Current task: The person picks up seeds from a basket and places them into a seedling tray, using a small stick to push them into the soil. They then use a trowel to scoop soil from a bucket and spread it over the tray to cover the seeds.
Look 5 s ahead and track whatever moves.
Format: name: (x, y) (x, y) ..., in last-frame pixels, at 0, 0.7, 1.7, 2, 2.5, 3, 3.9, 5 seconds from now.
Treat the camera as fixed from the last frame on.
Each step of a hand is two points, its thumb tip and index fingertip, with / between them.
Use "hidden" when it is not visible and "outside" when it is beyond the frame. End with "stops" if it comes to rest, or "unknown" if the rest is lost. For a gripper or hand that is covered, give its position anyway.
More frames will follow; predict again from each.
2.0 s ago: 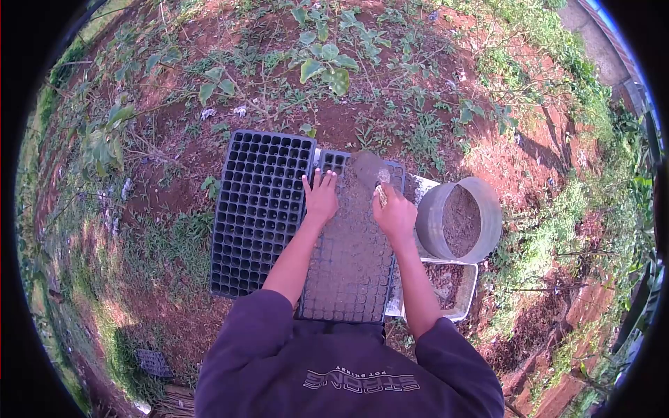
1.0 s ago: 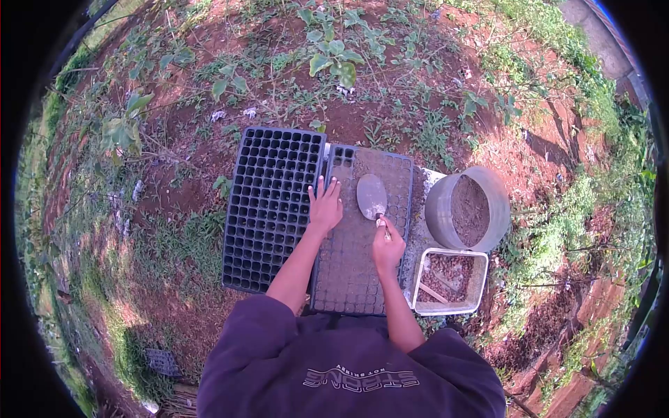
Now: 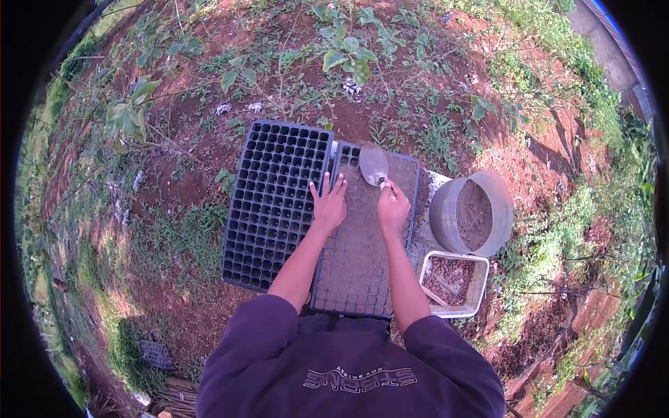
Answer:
metal hand trowel: (378, 173) (391, 173) (375, 179) (384, 190) (377, 192) (377, 173) (389, 183) (526, 251)
right hand: (389, 185)/(389, 181) (397, 182)/(398, 178) (382, 197)/(382, 190) (389, 205)/(389, 200) (386, 207)/(385, 203) (388, 187)/(386, 182) (398, 201)/(405, 200) (535, 254)/(539, 253)

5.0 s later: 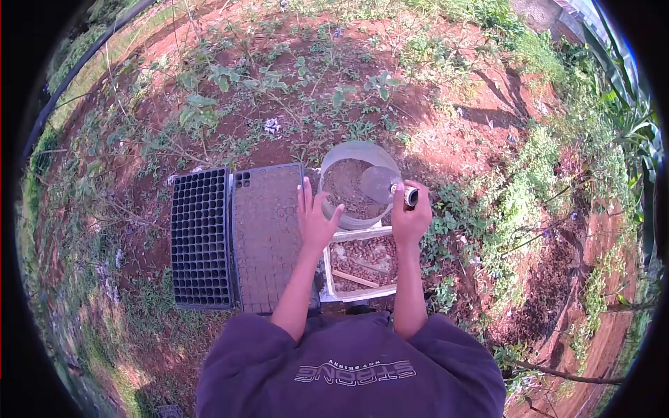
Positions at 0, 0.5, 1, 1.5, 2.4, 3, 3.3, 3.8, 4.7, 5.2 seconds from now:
metal hand trowel: (389, 188) (361, 198) stops
thin wooden stick: (366, 265) (366, 265) (366, 265) (361, 262) (337, 254) (254, 261) (251, 257) (257, 222) (263, 185) (259, 186)
left hand: (339, 208)/(328, 200) (342, 209)/(318, 189) (342, 250)/(332, 233) (341, 276)/(341, 261) (319, 260)/(317, 254) (244, 265)/(241, 261) (236, 259)/(233, 257) (241, 224)/(239, 221) (248, 201)/(246, 187) (246, 200)/(247, 188)
right hand: (399, 187)/(409, 184) (369, 201)/(379, 196) (374, 246)/(377, 240) (368, 269)/(366, 262) (350, 259)/(347, 249) (264, 259)/(260, 257) (246, 259)/(245, 256) (251, 224)/(250, 218) (261, 187)/(259, 180) (258, 187)/(255, 181)

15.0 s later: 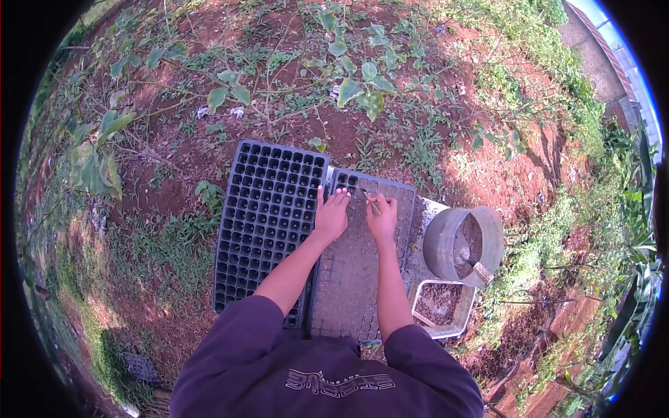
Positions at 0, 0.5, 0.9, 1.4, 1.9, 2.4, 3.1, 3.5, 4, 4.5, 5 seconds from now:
thin wooden stick: (371, 201) (370, 202) (371, 201) (371, 202) (371, 203) (370, 204) (377, 223) (374, 247) (406, 305) (423, 330) (415, 321)
left hand: (340, 211)/(348, 195) (340, 210)/(348, 195) (341, 209)/(347, 195) (341, 209)/(348, 195) (340, 209)/(348, 195) (341, 209)/(347, 195) (343, 208)/(350, 195) (352, 237)/(351, 232) (382, 299)/(382, 295) (401, 322)/(401, 321) (399, 314)/(400, 313)
right hand: (370, 203)/(374, 200) (368, 203)/(373, 200) (368, 202)/(374, 199) (367, 201)/(372, 197) (368, 203)/(372, 200) (367, 203)/(370, 201) (372, 221)/(377, 218) (371, 250)/(375, 247) (404, 309)/(406, 305) (429, 332)/(429, 326) (421, 321)/(420, 318)

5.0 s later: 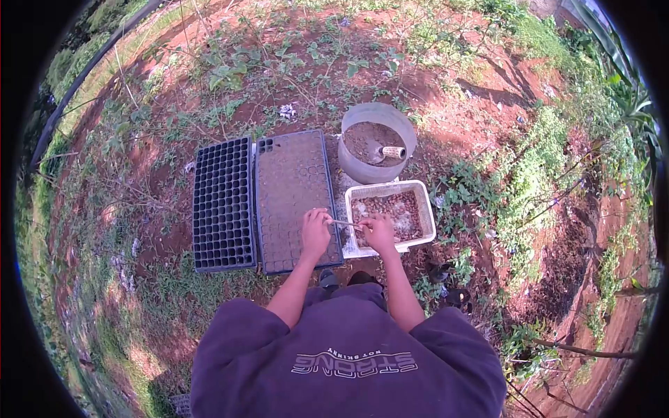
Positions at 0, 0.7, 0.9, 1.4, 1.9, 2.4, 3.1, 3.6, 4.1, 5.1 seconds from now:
thin wooden stick: (348, 224) (377, 218) (382, 218) (384, 220) (375, 215) (375, 215) hidden hidden hidden hidden
left hand: (328, 221)/(328, 220) (360, 221)/(356, 214) (365, 227)/(357, 215) (365, 227)/(356, 215) (361, 230)/(353, 212) (356, 227)/(347, 202) (354, 225)/(351, 208) (356, 227)/(351, 211) (355, 230)/(352, 213) (356, 218)/(353, 205)
right hand: (362, 228)/(360, 225) (392, 224)/(391, 221) (395, 226)/(395, 224) (397, 226)/(396, 225) (389, 222)/(389, 220) (380, 218)/(380, 215) (372, 222)/(367, 213) (379, 221)/(373, 213) (369, 223)/(364, 215) (371, 203)/(371, 201)

